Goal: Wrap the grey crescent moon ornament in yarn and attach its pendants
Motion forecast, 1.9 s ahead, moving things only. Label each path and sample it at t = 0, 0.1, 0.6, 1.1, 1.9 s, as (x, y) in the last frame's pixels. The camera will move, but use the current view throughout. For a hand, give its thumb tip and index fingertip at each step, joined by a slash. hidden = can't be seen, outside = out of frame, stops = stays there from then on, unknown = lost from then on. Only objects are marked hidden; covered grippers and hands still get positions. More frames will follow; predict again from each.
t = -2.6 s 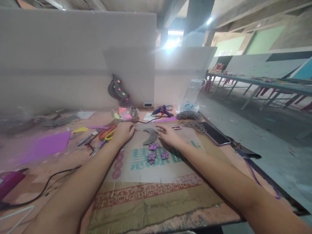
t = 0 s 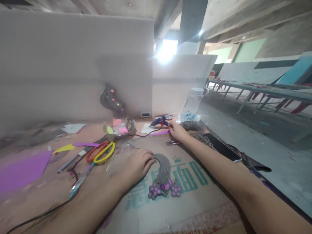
left hand: (154, 160)/(154, 163) (153, 161)/(153, 163) (153, 162)/(153, 165) (158, 163)/(158, 166) (161, 173)/(164, 172)

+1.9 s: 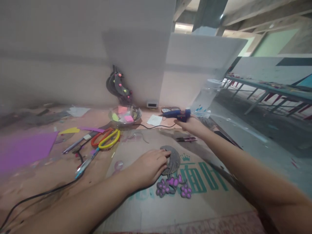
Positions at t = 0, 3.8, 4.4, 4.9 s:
blue hot glue gun: hidden (187, 145) (191, 128) (173, 113)

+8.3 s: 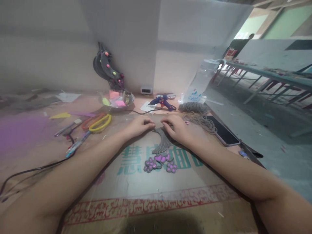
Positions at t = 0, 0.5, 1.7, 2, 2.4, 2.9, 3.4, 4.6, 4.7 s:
small thread snips: (187, 122) (187, 122) (162, 125) stops
right hand: (164, 124)/(161, 123) (164, 128)/(159, 132) (166, 126)/(163, 123) stops

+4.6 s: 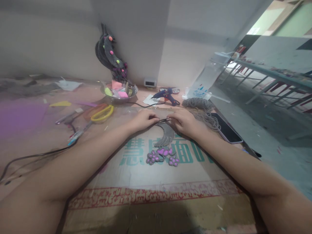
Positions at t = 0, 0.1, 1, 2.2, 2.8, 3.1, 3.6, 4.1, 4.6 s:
small thread snips: (165, 120) (165, 120) (167, 115) (167, 118) (170, 121) (169, 124) (172, 120) (173, 117) (172, 118)
short piece of grey yarn: hidden hidden hidden (157, 119) (156, 119) (156, 120) (156, 117) (159, 112) (160, 113)
left hand: (160, 120)/(159, 122) (160, 119)/(159, 122) (162, 116)/(162, 112) (154, 114)/(154, 115) (155, 125)/(157, 122) (155, 125)/(157, 123) (153, 121)/(158, 120) (159, 116)/(157, 120) (161, 114)/(156, 121)
right hand: (169, 120)/(167, 119) (170, 120)/(167, 119) (169, 118)/(165, 111) (169, 120)/(169, 118) (164, 128)/(166, 121) (164, 132)/(166, 125) (164, 121)/(169, 124) (167, 116)/(172, 121) (166, 118)/(171, 123)

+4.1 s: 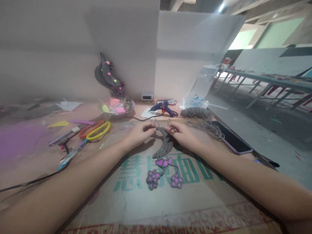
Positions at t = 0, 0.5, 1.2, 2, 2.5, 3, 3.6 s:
left hand: (156, 129)/(155, 133) (158, 126)/(153, 134) (159, 127)/(155, 130) (158, 131)/(154, 133) (158, 131)/(155, 132) (159, 134)/(155, 133) (151, 124)/(150, 125)

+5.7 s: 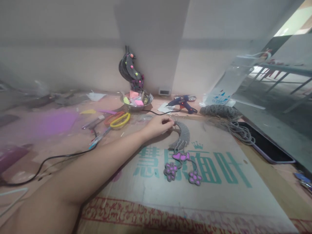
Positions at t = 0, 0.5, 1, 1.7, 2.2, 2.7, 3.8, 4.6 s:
small thread snips: hidden hidden (195, 118) (182, 124) (181, 125) (191, 129) stops

